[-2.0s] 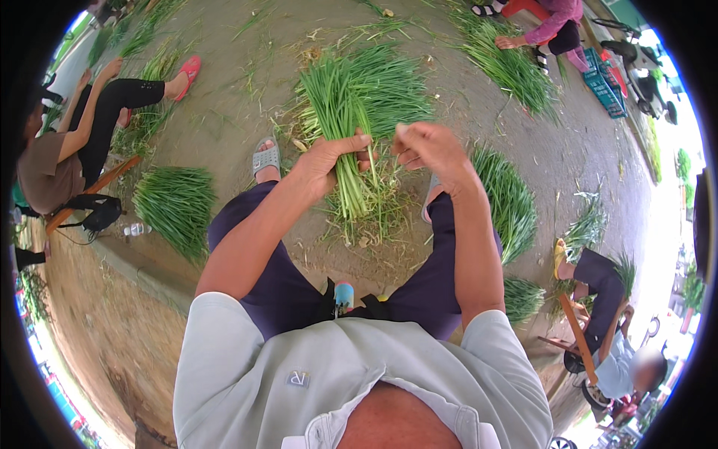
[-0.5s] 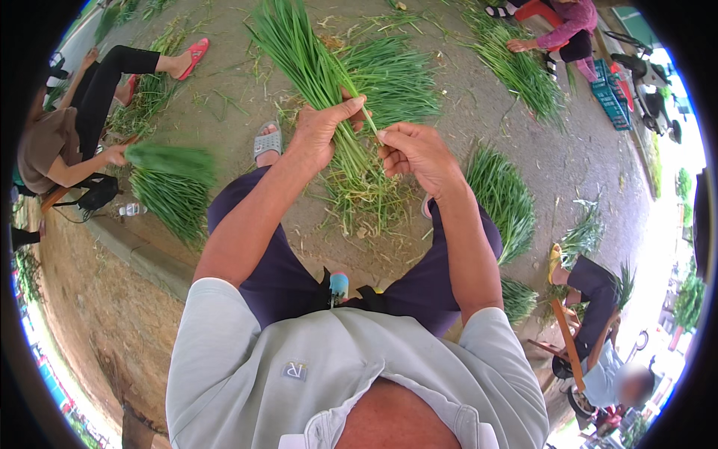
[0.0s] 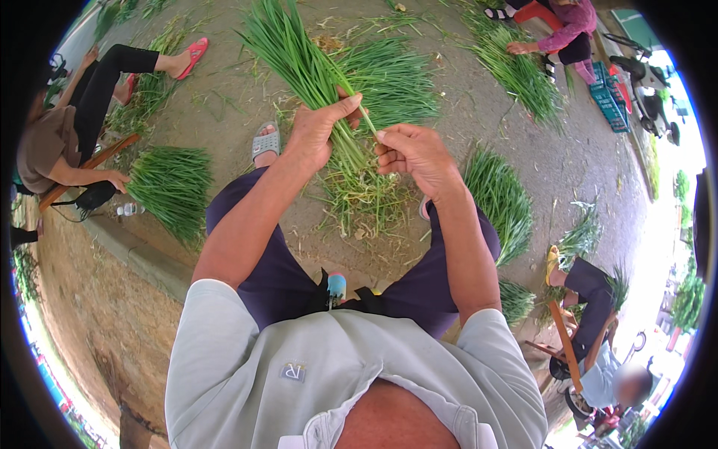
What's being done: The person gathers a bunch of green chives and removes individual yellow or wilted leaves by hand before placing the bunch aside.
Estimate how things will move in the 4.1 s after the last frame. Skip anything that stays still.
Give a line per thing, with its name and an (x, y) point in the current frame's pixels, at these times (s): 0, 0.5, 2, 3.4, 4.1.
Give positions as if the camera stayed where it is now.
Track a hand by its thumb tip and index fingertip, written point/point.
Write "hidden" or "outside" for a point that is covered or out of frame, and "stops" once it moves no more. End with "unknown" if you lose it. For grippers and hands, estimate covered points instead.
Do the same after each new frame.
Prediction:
bunch of green chives: (314, 88) (313, 86) (328, 105) (328, 101) (335, 101)
single chive stalk: (352, 95) (351, 95) (360, 110) (360, 110) (370, 108)
left hand: (359, 99)/(347, 96) (358, 102)/(346, 98) (365, 112)/(355, 106) (365, 115)/(356, 110) (374, 118)/(366, 108)
right hand: (385, 136)/(378, 138) (383, 138)/(376, 144) (377, 143)/(384, 158) (387, 139)/(384, 153) (378, 140)/(375, 145)

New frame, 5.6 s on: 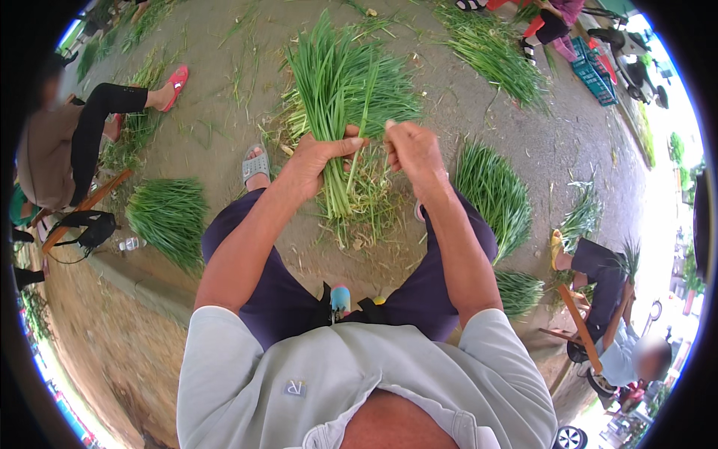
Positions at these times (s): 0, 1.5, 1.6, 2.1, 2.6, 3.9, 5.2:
bunch of green chives: (329, 126) (314, 84) (298, 79) (253, 85) (255, 76) (281, 87) (273, 96)
single chive stalk: (365, 121) (356, 117) (351, 120) (330, 119) (334, 118) (338, 119) (509, 212)
left hand: (357, 142)/(353, 132) (341, 89)/(342, 86) (327, 82)/(328, 78) (274, 73)/(277, 65) (282, 70)/(284, 61) (309, 76)/(311, 75) (302, 75)/(305, 74)
right hand: (391, 123)/(385, 139) (373, 139)/(367, 157) (373, 143)/(368, 159) (381, 158)/(367, 160) (385, 151)/(373, 157) (373, 145)/(368, 157) (510, 231)/(508, 237)

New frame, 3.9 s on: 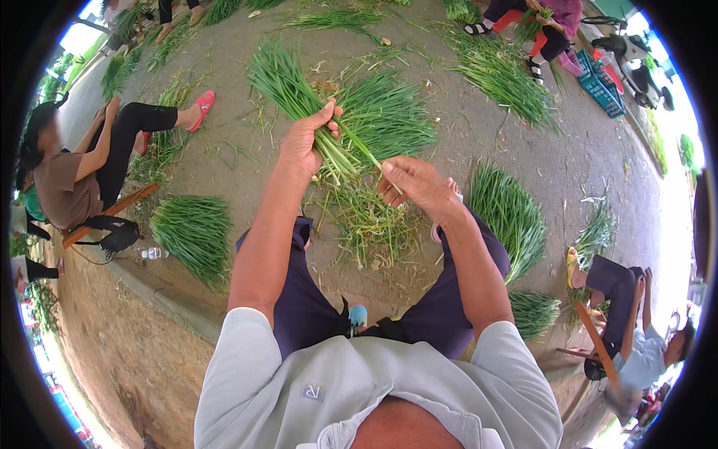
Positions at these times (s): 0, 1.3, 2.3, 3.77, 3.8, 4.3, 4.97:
bunch of green chives: (306, 112) (299, 121) (349, 126) (354, 116) (355, 116) (353, 119) (339, 120)
single chive stalk: (357, 141) (523, 231) hidden hidden hidden hidden hidden
single chive stalk: hidden hidden hidden hidden hidden (385, 123) (422, 104)
left hand: (331, 104)/(333, 102) (324, 102)/(327, 102) (375, 121)/(375, 118) (382, 122)/(378, 122) (382, 122)/(379, 122) (382, 128)/(379, 121) (364, 124)/(362, 120)
right hand: (388, 164)/(384, 176) (524, 250)/(523, 256) (507, 247)/(504, 254) (387, 162)/(383, 164) (390, 160)/(385, 163) (408, 138)/(403, 145) (443, 122)/(437, 124)

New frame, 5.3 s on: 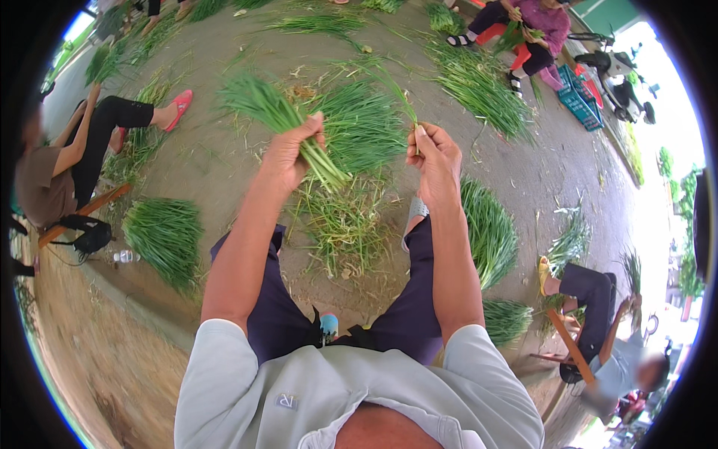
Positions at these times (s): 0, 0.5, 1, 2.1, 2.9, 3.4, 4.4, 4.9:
bunch of green chives: (286, 123) (315, 123) (320, 120) (337, 123) (317, 121) (307, 119) (316, 122) (318, 133)
single chive stalk: (404, 99) (352, 118) (355, 117) (365, 129) (352, 123) (343, 120) (356, 123) (360, 124)
left hand: (322, 119)/(317, 120) (353, 133)/(347, 127) (351, 134)/(345, 128) (365, 152)/(357, 144) (350, 135)/(342, 130) (342, 129)/(333, 125) (351, 137)/(345, 132) (350, 135)/(346, 129)
right hand: (420, 129)/(413, 129) (367, 145)/(365, 143) (363, 149)/(360, 150) (402, 133)/(397, 139) (364, 155)/(364, 156) (378, 165)/(381, 161) (360, 158)/(356, 158) (367, 152)/(364, 150)

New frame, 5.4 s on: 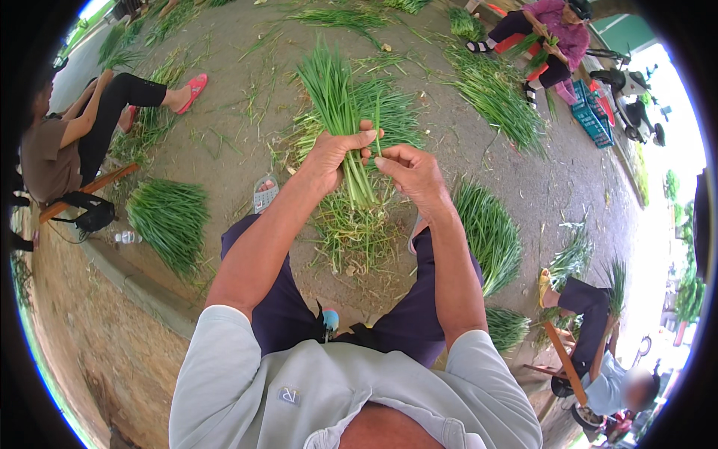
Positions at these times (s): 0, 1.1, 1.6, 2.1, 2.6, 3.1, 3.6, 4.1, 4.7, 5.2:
bunch of green chives: (341, 121) (345, 123) (316, 116) (298, 119) (321, 130) (333, 134) (331, 133) (343, 139) (355, 134) (346, 134)
single chive stalk: (377, 121) (374, 123) (372, 148) (495, 172) (506, 248) hidden hidden hidden hidden hidden
left hand: (373, 134)/(369, 125) (377, 141)/(371, 134) (349, 113)/(337, 111) (323, 101)/(317, 99) (345, 120)/(338, 115) (357, 129)/(349, 122) (354, 131)/(348, 124) (370, 140)/(361, 133) (379, 131)/(380, 140) (368, 128)/(372, 139)
right hand: (380, 161)/(380, 163) (381, 161)/(382, 170) (395, 175)/(395, 184) (510, 206)/(502, 212) (506, 265)/(504, 265) (494, 267)/(490, 268) (485, 256)/(486, 257) (476, 269)/(479, 268) (421, 163)/(420, 166) (372, 158)/(370, 158)

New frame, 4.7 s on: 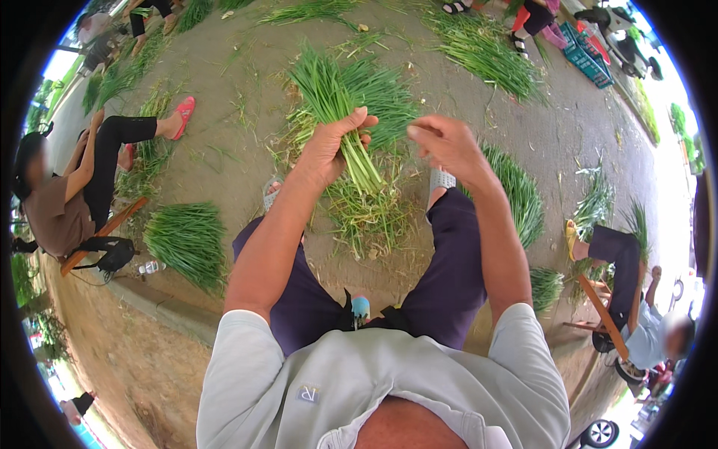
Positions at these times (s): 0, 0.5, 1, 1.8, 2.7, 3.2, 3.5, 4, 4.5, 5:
bunch of green chives: (340, 118) (331, 119) (351, 125) (344, 124) (290, 110) (336, 109) (336, 109) (338, 106) (330, 107) (330, 107)
single chive stalk: hidden hidden hidden hidden (424, 90) (375, 88) (381, 87) (386, 95) (374, 91) (374, 93)
left hand: (362, 109)/(367, 118) (350, 109)/(359, 119) (371, 118)/(376, 125) (367, 119)/(365, 118) (321, 101)/(317, 110) (373, 116)/(368, 113) (373, 115)/(368, 111) (373, 121)/(365, 116) (366, 117)/(357, 113) (365, 121)/(356, 117)
right hand: (413, 132)/(413, 136) (362, 137)/(360, 138) (381, 129)/(378, 132) (370, 143)/(379, 149) (432, 112)/(430, 118) (383, 120)/(382, 120) (378, 125)/(380, 123) (387, 117)/(388, 113) (392, 136)/(396, 134) (384, 126)/(386, 125)

